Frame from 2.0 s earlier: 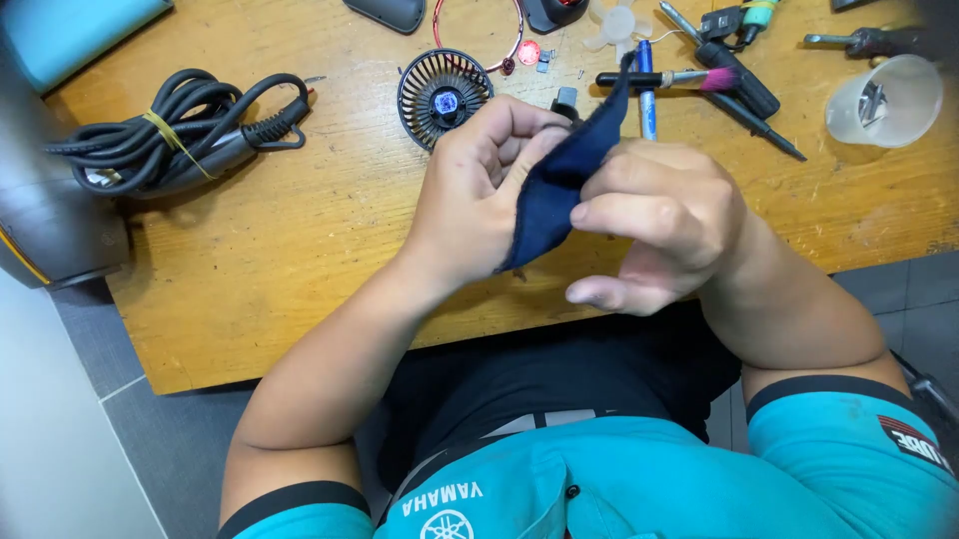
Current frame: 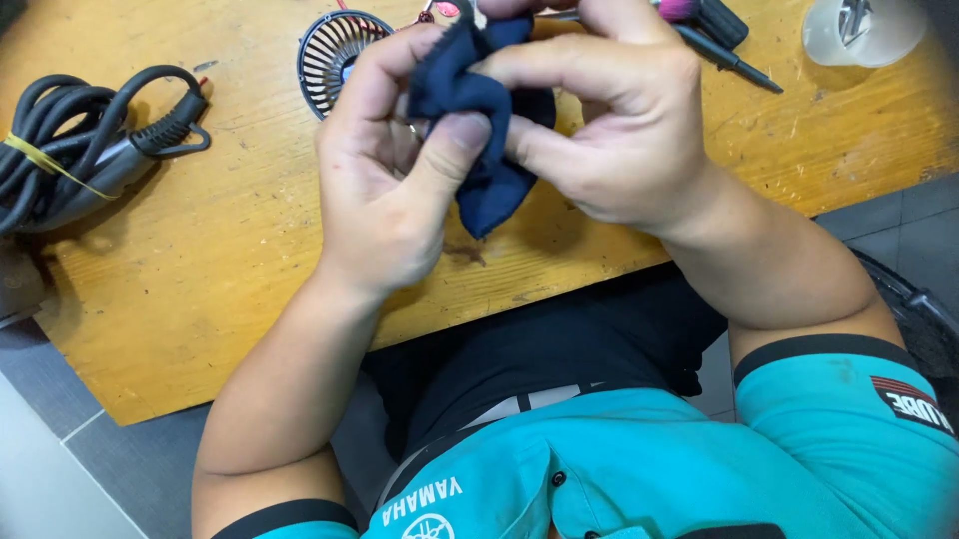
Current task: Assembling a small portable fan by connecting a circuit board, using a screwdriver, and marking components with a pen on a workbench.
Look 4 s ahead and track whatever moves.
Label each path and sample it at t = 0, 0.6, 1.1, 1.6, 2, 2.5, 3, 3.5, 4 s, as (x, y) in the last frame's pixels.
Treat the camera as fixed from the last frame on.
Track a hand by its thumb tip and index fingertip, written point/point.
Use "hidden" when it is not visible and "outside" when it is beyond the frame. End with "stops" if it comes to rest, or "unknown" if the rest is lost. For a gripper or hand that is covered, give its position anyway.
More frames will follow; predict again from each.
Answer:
navy blue cloth: (482, 120) (453, 131) (472, 141) (509, 163) (499, 194) (502, 194) (491, 188) (488, 192) (474, 158)
screwdriver with thick black handle: (715, 18) (706, 23) (641, 145) (634, 163) (656, 190) (665, 186) (632, 150) (596, 159) (558, 130)
left hand: (483, 122)/(451, 37) (385, 99)/(416, 39) (401, 91)/(448, 21) (466, 139)/(503, 53) (480, 167)/(506, 87) (459, 169)/(483, 87) (454, 158)/(469, 79) (445, 162)/(443, 131) (435, 132)/(437, 101)
right hand: (487, 97)/(475, 73) (712, 41)/outside (706, 179)/(731, 97) (622, 201)/(656, 124) (639, 249)/(657, 166) (648, 242)/(664, 171) (627, 183)/(638, 128) (571, 189)/(575, 119) (559, 153)/(555, 84)

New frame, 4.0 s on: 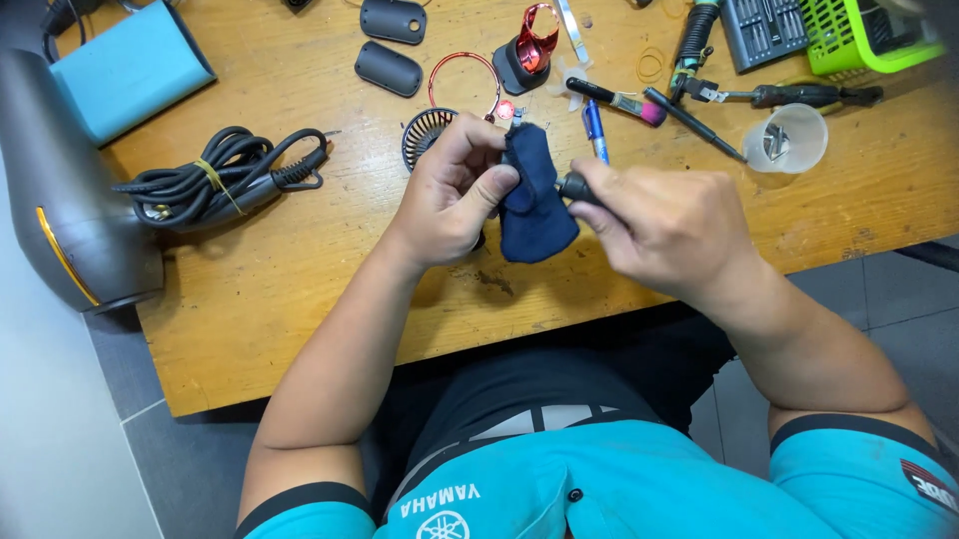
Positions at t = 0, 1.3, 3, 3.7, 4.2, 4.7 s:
navy blue cloth: (533, 195) (543, 200) (584, 211) hidden hidden hidden
black plastic motor cover: hidden hidden (540, 155) (474, 164) (479, 151) (488, 224)
screwdriver with thick black handle: (581, 189) (590, 209) (673, 197) hidden hidden hidden
left hand: (514, 176)/(514, 161) (522, 191)/(521, 172) (542, 174)/(539, 146) (435, 135)/(485, 153) (455, 152)/(475, 124) (466, 179)/(444, 117)
right hand: (583, 200)/(583, 160) (594, 227)/(595, 186) (593, 218)/(642, 220) unknown

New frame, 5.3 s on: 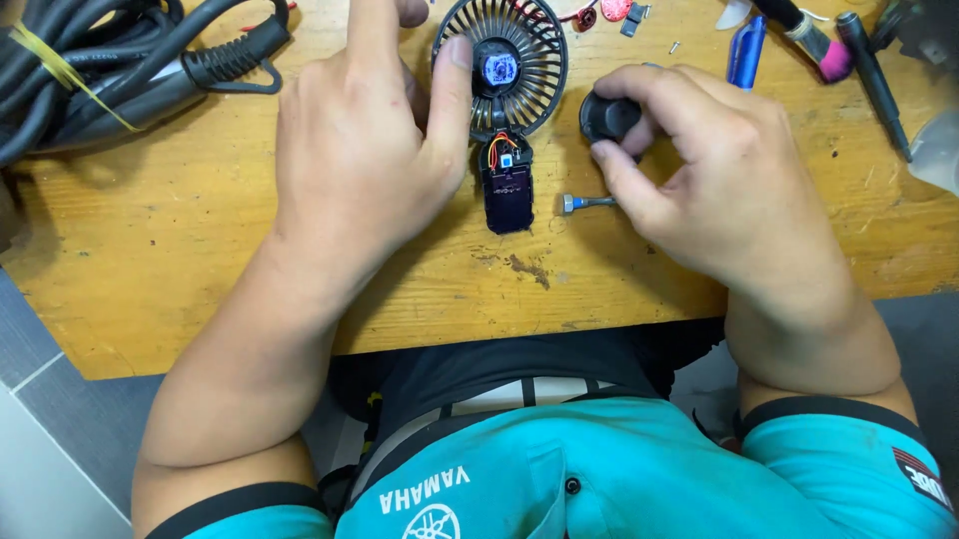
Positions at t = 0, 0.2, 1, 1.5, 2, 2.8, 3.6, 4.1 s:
black plastic motor cover: (608, 118) (603, 105) (594, 83) (584, 83) (581, 91) (583, 112) (565, 127) (554, 141)
black fan body with grille and circuit board: (499, 78) (499, 78) (543, 83) (556, 101) (560, 111) (574, 121) (547, 131) (545, 141)
left hand: (455, 39)/(416, 11) (457, 60)/(434, 22) (512, 76)/(508, 46) (531, 88)/(520, 54) (537, 95)/(531, 63) (549, 109)/(555, 78) (555, 167)/(575, 80) (554, 166)/(569, 81)
right hand: (606, 145)/(599, 90) (604, 124)/(612, 70) (578, 106)/(607, 61) (574, 95)/(598, 61) (578, 104)/(593, 70) (584, 116)/(594, 90) (628, 135)/(591, 95) (611, 168)/(588, 114)

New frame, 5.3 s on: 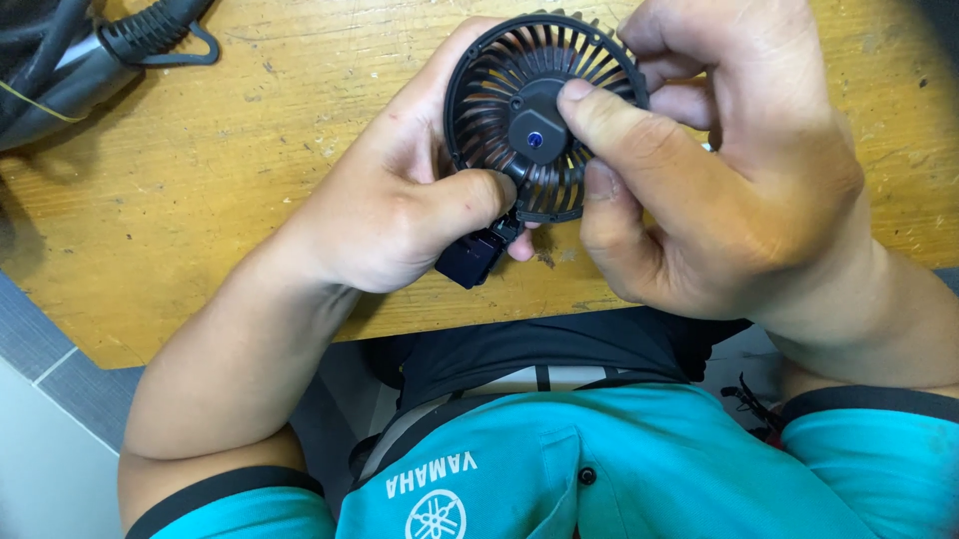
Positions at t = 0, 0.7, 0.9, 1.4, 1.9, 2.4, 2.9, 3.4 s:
black plastic motor cover: (538, 127) (539, 97) (532, 99) (548, 161) (558, 128) (519, 94) (526, 79) (526, 79)
black fan body with grille and circuit board: (541, 123) (541, 100) (530, 104) (551, 118) (548, 104) (525, 104) (534, 96) (534, 96)
slim dark gray precision screwdriver: hidden hidden hidden outside outside outside outside (930, 50)
left hand: (531, 191)/(557, 52) (523, 141)/(555, 38) (514, 114)/(545, 38) (537, 211)/(515, 94) (550, 199)/(525, 56) (534, 131)/(519, 38) (523, 116)/outside (534, 124)/outside
right hand: (595, 153)/(583, 90) (616, 113)/(570, 49) (621, 128)/(575, 42) (600, 133)/(620, 12) (598, 88)/outside (706, 158)/(723, 89) (941, 64)/outside outside

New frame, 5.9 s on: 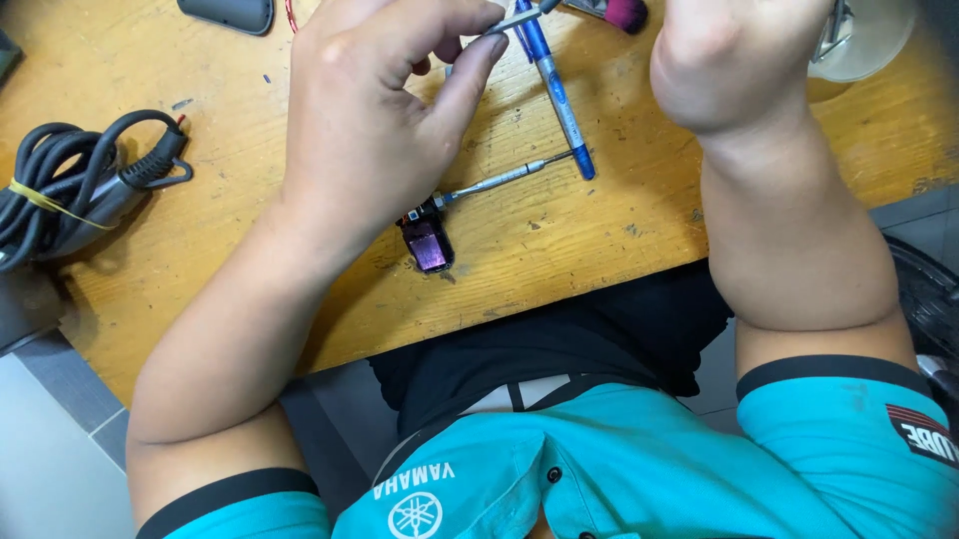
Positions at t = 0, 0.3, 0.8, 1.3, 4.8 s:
slim dark gray precision screwdriver: (551, 4) hidden hidden hidden (570, 27)
small gray screwdriver bit: (514, 19) (520, 20) (514, 95) (516, 65) (516, 65)
left hand: (488, 32)/(488, 30) (493, 21)/(492, 27) (494, 83)/(477, 104) (497, 198)/(478, 176) unknown
right hand: (822, 20)/(806, 34) (827, 71)/(809, 75) (899, 105)/(869, 93) (953, 118)/(912, 91) (613, 1)/(562, 18)

